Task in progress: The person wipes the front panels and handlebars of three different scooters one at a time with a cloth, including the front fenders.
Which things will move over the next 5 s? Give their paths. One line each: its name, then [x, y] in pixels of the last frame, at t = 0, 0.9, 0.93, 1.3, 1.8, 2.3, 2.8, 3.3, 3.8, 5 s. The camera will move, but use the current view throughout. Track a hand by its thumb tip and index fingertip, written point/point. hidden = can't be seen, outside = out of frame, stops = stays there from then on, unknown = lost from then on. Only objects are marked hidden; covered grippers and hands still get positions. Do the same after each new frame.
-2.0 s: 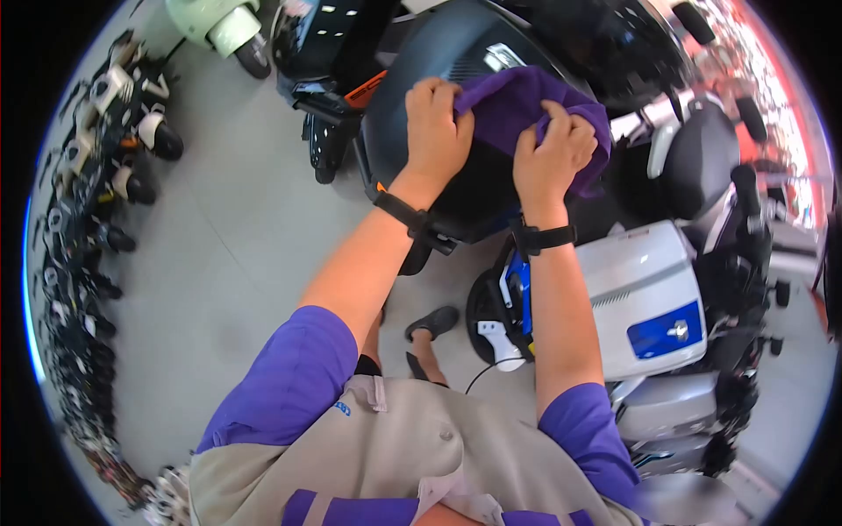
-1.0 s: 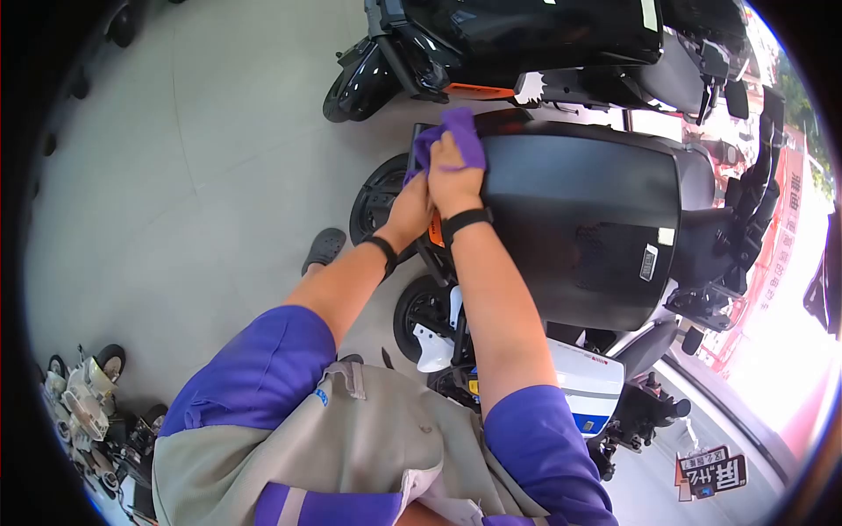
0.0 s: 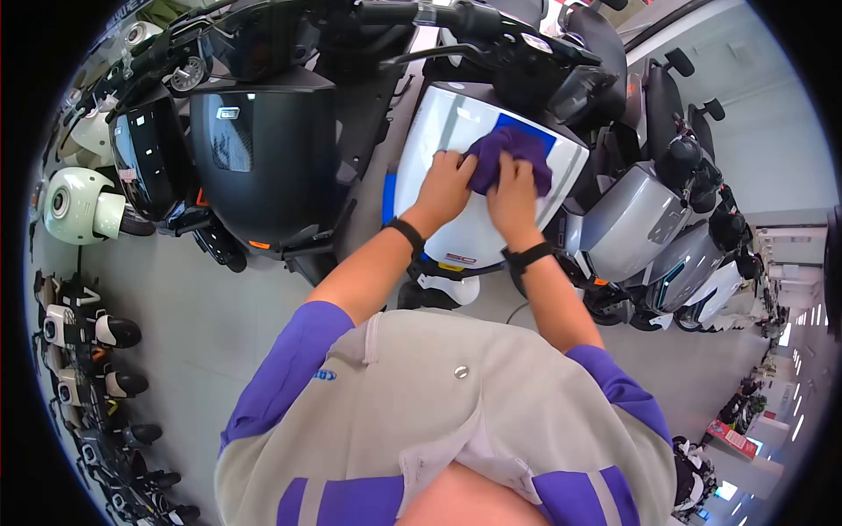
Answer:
purple cleaning cloth: [508, 154] [461, 138] [463, 122] [438, 148] [435, 92] [438, 101] [466, 186] [527, 220] [588, 159] [553, 226]
left hand: [466, 181]/[472, 162] [437, 160]/[428, 139] [438, 145]/[427, 122] [410, 172]/[407, 155] [407, 109]/[404, 93] [409, 116]/[409, 102] [436, 197]/[451, 184] [499, 238]/[507, 233] [576, 156]/[588, 151] [539, 230]/[552, 227]
right hand: [498, 183]/[500, 156] [469, 160]/[457, 141] [468, 146]/[459, 125] [429, 169]/[418, 149] [410, 117]/[408, 109] [422, 126]/[417, 113] [456, 215]/[449, 200] [530, 235]/[539, 222] [583, 177]/[596, 169] [550, 228]/[554, 223]

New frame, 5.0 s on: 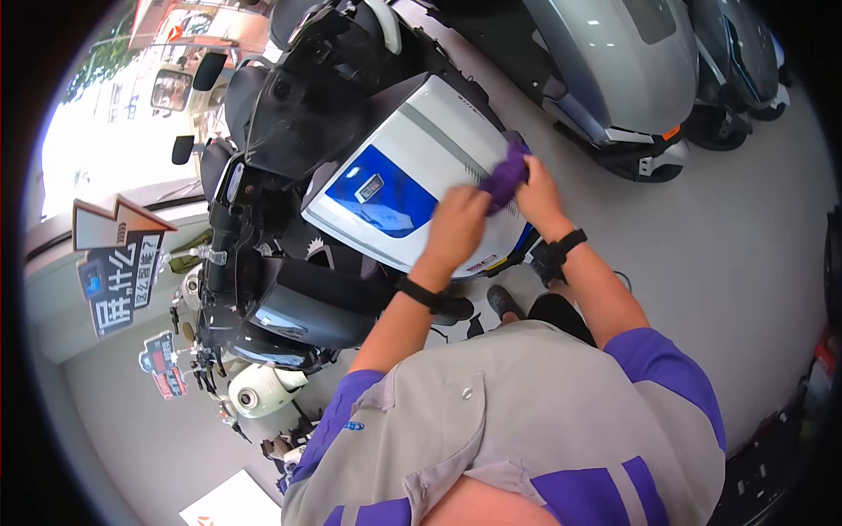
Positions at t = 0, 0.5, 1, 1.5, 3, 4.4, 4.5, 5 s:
purple cleaning cloth: [505, 178] [484, 191] [356, 138] [281, 121] [400, 216] [403, 268] [437, 266] [424, 260]
left hand: [478, 215]/[486, 197] [458, 251]/[460, 235] [359, 216]/[351, 192] [303, 198]/[284, 176] [416, 259]/[408, 255] [424, 281]/[414, 282] [461, 275]/[452, 279] [455, 278]/[444, 280]
right hand: [515, 174]/[519, 159] [495, 205]/[489, 183] [367, 126]/[361, 105] [298, 83]/[297, 62] [420, 227]/[396, 224] [418, 291]/[407, 290] [452, 289]/[445, 287] [441, 271]/[431, 271]

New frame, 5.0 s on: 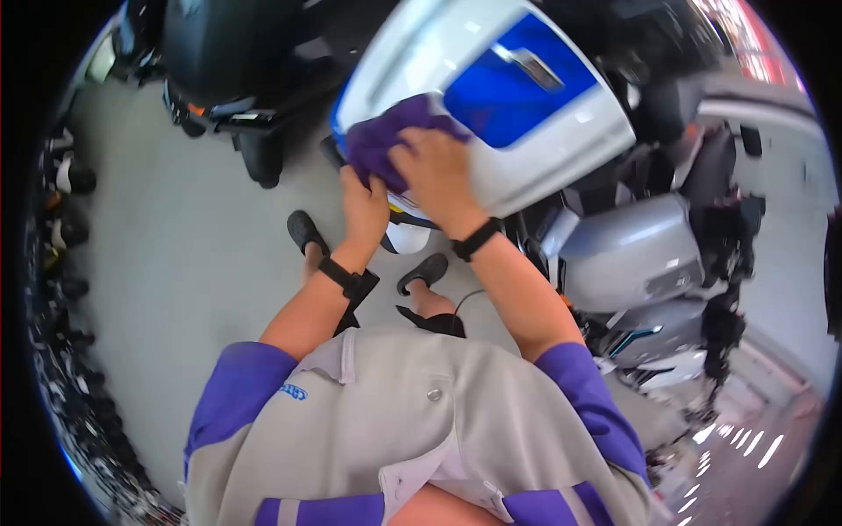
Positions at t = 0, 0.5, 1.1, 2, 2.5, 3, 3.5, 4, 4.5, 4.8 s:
purple cleaning cloth: [392, 134] [654, 260] [689, 274] [680, 228] [694, 278] [676, 296] [634, 303] [677, 271] [642, 226] [566, 247]
left hand: [373, 178]/[361, 165] [617, 255]/[615, 241] [674, 267]/[683, 248] [659, 227]/[667, 205] [679, 279]/[686, 262] [663, 305]/[676, 297] [630, 323]/[637, 316] [651, 264]/[650, 252] [605, 235]/[600, 227] [560, 263]/[556, 248]
right hand: [403, 169]/[397, 156] [663, 289]/[675, 280] [677, 291]/[691, 286] [665, 239]/[668, 233] [688, 296]/[698, 291] [664, 306]/[679, 303] [622, 303]/[630, 296] [676, 296]/[685, 290] [642, 249]/[642, 241] [563, 275]/[559, 267]

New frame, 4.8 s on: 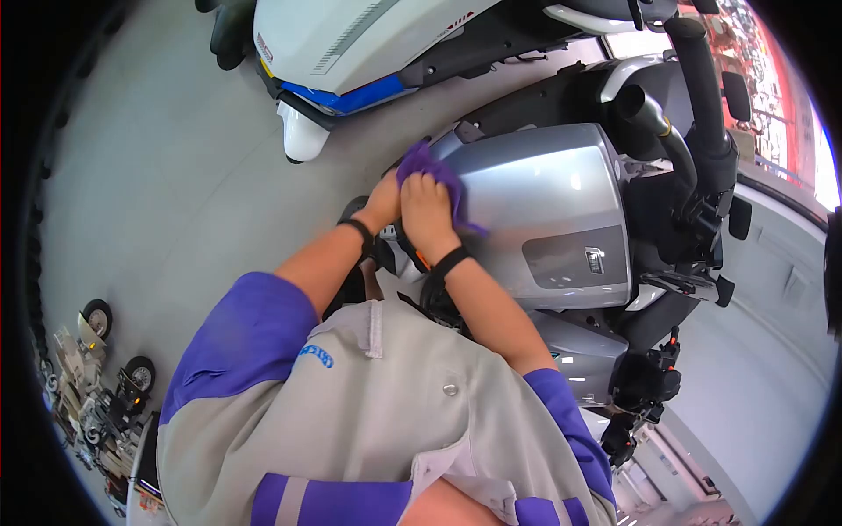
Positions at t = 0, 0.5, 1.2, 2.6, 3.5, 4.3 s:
purple cleaning cloth: [432, 171] [525, 164] [543, 316] [674, 278] [686, 312] [700, 313]
left hand: [421, 193]/[423, 174] [481, 176]/[482, 153] [507, 323]/[509, 312] [634, 281]/[643, 279] [679, 313]/[693, 316] [696, 326]/[708, 329]
right hand: [411, 199]/[411, 189] [512, 195]/[517, 175] [541, 322]/[549, 318] [652, 290]/[678, 295] [674, 306]/[687, 310] [684, 300]/[699, 302]

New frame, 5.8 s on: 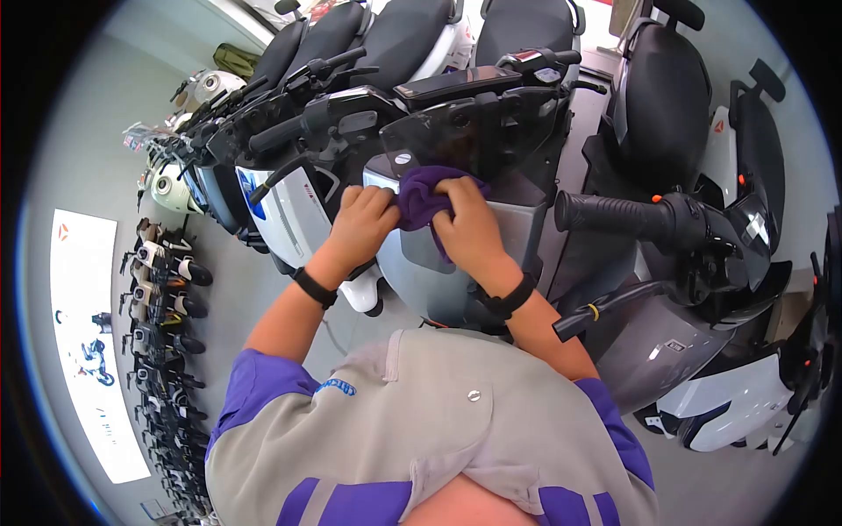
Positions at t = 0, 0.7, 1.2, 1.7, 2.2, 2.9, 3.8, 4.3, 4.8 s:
purple cleaning cloth: [429, 193] [390, 192] [386, 204] [276, 179] [301, 154] [279, 141] [377, 228] [390, 230] [493, 302]
left hand: [393, 222]/[393, 214] [366, 198]/[362, 180] [374, 220]/[375, 199] [282, 213]/[277, 203] [288, 179]/[284, 168] [267, 176]/[262, 172] [367, 242]/[368, 233] [380, 253]/[382, 241] [464, 303]/[472, 294]
right hand: [440, 213]/[440, 188] [412, 221]/[403, 203] [388, 220]/[388, 197] [291, 192]/[275, 170] [330, 151]/[310, 116] [298, 108]/[293, 98] [385, 256]/[378, 238] [395, 257]/[390, 237] [522, 321]/[524, 302]

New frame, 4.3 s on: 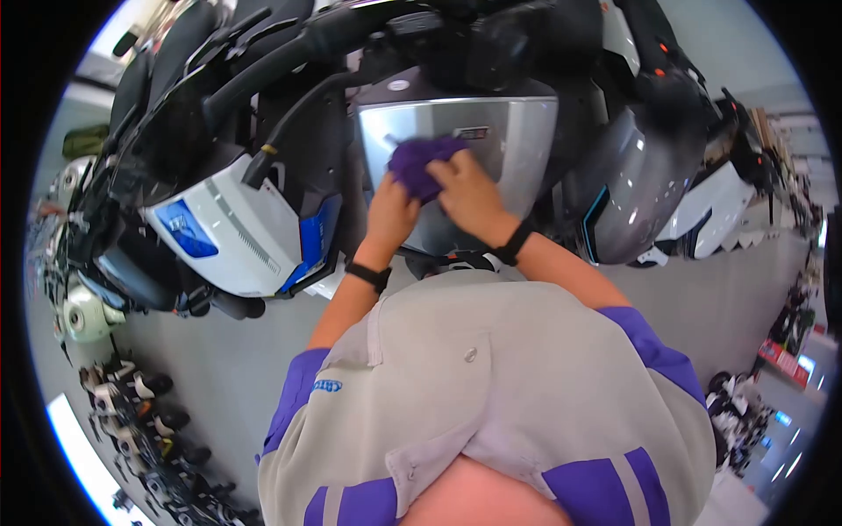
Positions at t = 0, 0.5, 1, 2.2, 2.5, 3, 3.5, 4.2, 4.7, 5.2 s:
purple cleaning cloth: [421, 163] [558, 187] [652, 196] [643, 132] [675, 172] [659, 165] [704, 165] [726, 143] [716, 137] [691, 165]
left hand: [413, 196]/[412, 181] [533, 201]/[536, 190] [617, 199]/[611, 187] [622, 135]/[617, 121] [655, 176]/[663, 163] [636, 170]/[639, 148] [698, 185]/[702, 169] [721, 162]/[729, 146] [714, 165]/[720, 156] [675, 189]/[678, 177]
right hand: [445, 188]/[431, 168] [586, 193]/[582, 177] [657, 225]/[666, 208] [637, 145]/[638, 121] [673, 185]/[679, 161] [667, 187]/[667, 171] [701, 178]/[707, 158] [718, 154]/[728, 143] [707, 131]/[709, 120] [699, 173]/[702, 161]

